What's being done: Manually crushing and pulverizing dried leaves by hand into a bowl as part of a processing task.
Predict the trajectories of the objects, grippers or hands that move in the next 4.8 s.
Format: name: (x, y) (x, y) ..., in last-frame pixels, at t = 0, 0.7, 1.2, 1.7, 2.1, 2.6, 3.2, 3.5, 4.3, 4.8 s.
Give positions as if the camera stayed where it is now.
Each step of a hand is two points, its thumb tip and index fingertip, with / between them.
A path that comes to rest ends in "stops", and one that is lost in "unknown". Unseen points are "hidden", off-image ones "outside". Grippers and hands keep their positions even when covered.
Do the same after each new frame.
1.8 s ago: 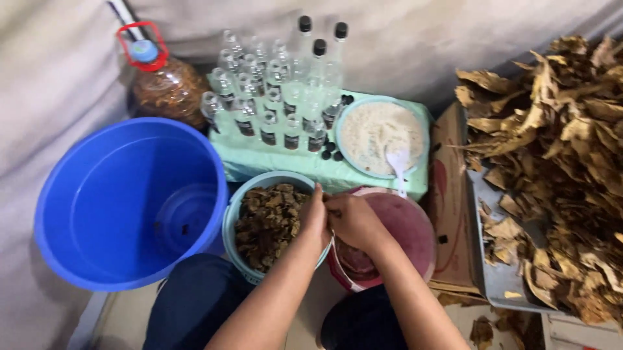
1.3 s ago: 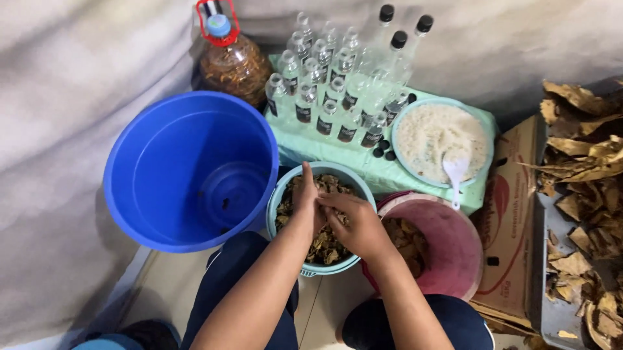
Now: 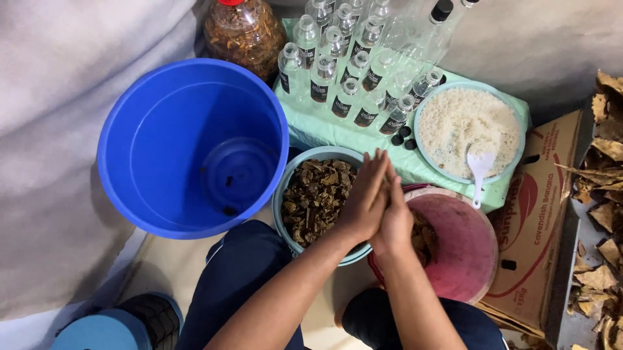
left hand: (382, 178)/(381, 150) (376, 167)/(377, 150) (367, 150)/(358, 135) (362, 155)/(362, 139) (371, 167)/(370, 151) (367, 185)/(366, 178) (345, 185)/(335, 186) (349, 201)/(342, 200) (371, 223)/(372, 226) (469, 266)/(466, 266)
right hand: (399, 175)/(387, 161) (414, 163)/(397, 140) (386, 184)/(379, 154) (377, 186)/(374, 160) (372, 184)/(368, 163) (380, 181)/(370, 172) (350, 212)/(348, 196) (349, 216)/(353, 198) (531, 278)/(532, 268) outside

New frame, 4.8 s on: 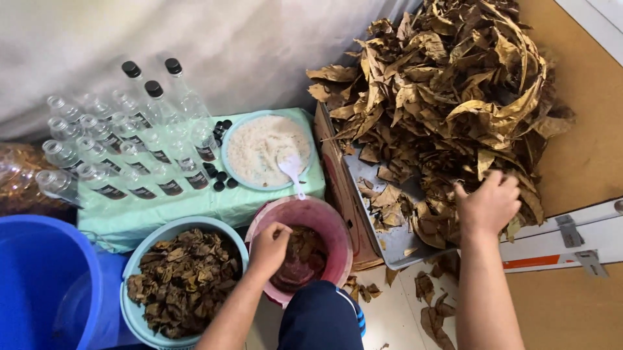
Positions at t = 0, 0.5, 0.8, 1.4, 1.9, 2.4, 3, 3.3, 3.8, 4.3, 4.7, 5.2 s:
handful of dried leaves: hidden hidden hidden hidden hidden hidden (401, 184) (386, 180) (252, 210) (176, 219) (189, 226) (168, 231)
left hand: (285, 233)/(288, 233) (307, 227)/(311, 229) (310, 230)/(314, 233) (316, 184)/(327, 185) (301, 203)/(314, 212) (332, 214)/(335, 225) (331, 214)/(336, 220) (320, 203)/(330, 203) (245, 193)/(256, 198) (171, 210)/(181, 208) (178, 215)/(187, 214) (109, 214)/(144, 221)
right hand: (455, 185)/(489, 179) (496, 162)/(491, 159) (478, 164)/(477, 157) (340, 214)/(340, 211) (365, 216)/(361, 199) (386, 211)/(386, 195) (410, 189)/(407, 180) (400, 193)/(393, 178) (249, 215)/(241, 204) (173, 224)/(174, 221) (183, 232)/(173, 229) (163, 233)/(160, 226)

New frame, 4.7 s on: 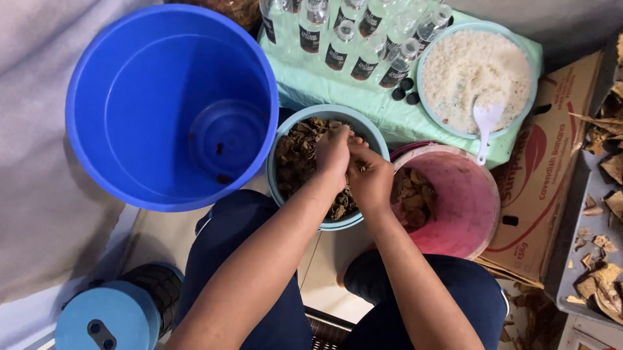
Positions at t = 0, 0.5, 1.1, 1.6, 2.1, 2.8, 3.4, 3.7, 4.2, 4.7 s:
handful of dried leaves: (354, 151) (349, 152) hidden hidden hidden hidden (370, 138) hidden hidden hidden
left hand: (346, 127)/(351, 131) (297, 89)/(324, 119) (357, 127)/(353, 103) (351, 118)/(349, 104) (369, 135)/(370, 116) (370, 107)/(368, 85) (378, 114)/(381, 108) (358, 100)/(360, 102) (365, 134)/(372, 133) (424, 243)/(431, 246)
right hand: (351, 156)/(346, 147) (348, 153)/(350, 143) (372, 137)/(373, 114) (372, 134)/(365, 113) (381, 143)/(374, 121) (382, 138)/(372, 122) (372, 122)/(369, 112) (366, 119)/(365, 107) (404, 180)/(409, 170) (621, 254)/outside

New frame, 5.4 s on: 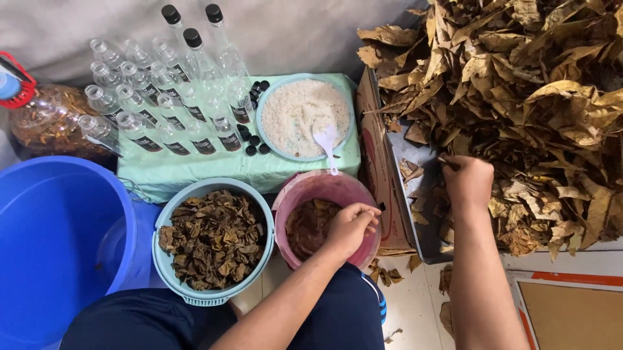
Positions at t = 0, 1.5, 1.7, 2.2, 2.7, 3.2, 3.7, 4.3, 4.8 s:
handful of dried leaves: hidden (246, 186) (222, 193) (200, 187) hidden hidden hidden (213, 192) hidden
left hand: (371, 214)/(378, 213) (239, 156)/(255, 173) (200, 163)/(225, 177) (196, 186)/(193, 171) (179, 169)/(195, 159) (173, 156)/(206, 151) (173, 163)/(192, 151) (190, 170)/(212, 163) (206, 171)/(221, 168)
right hand: (446, 171)/(446, 159) (244, 197)/(239, 184) (217, 199)/(210, 187) (193, 190)/(196, 167) (198, 175)/(196, 159) (196, 166)/(185, 153) (214, 173)/(206, 192) (212, 179)/(199, 145) (210, 165)/(208, 141)

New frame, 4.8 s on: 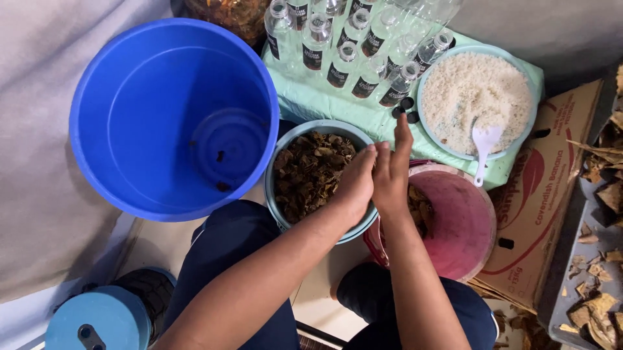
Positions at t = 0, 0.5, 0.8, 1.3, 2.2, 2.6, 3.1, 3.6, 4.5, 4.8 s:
handful of dried leaves: hidden hidden hidden hidden outside outside outside outside (501, 224) (409, 178)
left hand: (374, 147)/(379, 146) (337, 138)/(338, 136) (344, 145)/(354, 158) (397, 193)/(399, 194) (498, 242)/(495, 243) outside/(610, 264) outside outside (505, 196)/(489, 204) (402, 151)/(403, 160)
right hand: (384, 144)/(400, 116) (368, 164)/(369, 157) (395, 166)/(391, 172) (584, 231)/(596, 234) outside outside outside outside (507, 241)/(522, 226) (416, 187)/(411, 174)

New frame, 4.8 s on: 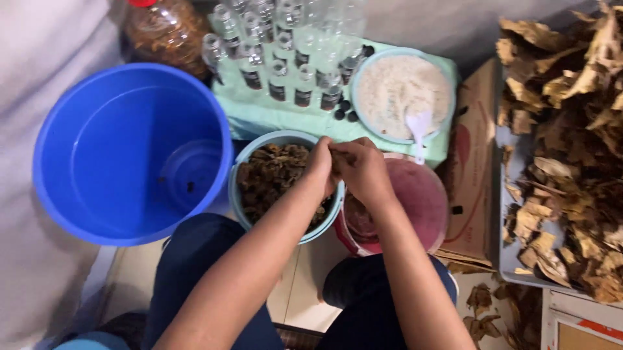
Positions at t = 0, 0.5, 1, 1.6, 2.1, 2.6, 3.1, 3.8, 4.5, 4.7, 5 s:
handful of dried leaves: (340, 158) (291, 164) (301, 148) hidden hidden hidden hidden hidden hidden hidden hidden
left hand: (333, 139)/(337, 147) (280, 140)/(295, 149) (277, 108)/(295, 127) (320, 135)/(332, 114) (319, 135)/(318, 107) (286, 111)/(288, 95) (288, 115)/(289, 93) (305, 124)/(309, 122) (309, 153)/(310, 158) (326, 173)/(323, 177) (367, 208)/(363, 209)
right hand: (340, 161)/(333, 151) (287, 168)/(279, 166) (310, 147)/(299, 138) (318, 129)/(316, 111) (325, 123)/(318, 108) (318, 119)/(307, 100) (305, 135)/(300, 132) (314, 120)/(314, 105) (341, 168)/(343, 160) (423, 179)/(431, 174) (549, 207)/(560, 203)

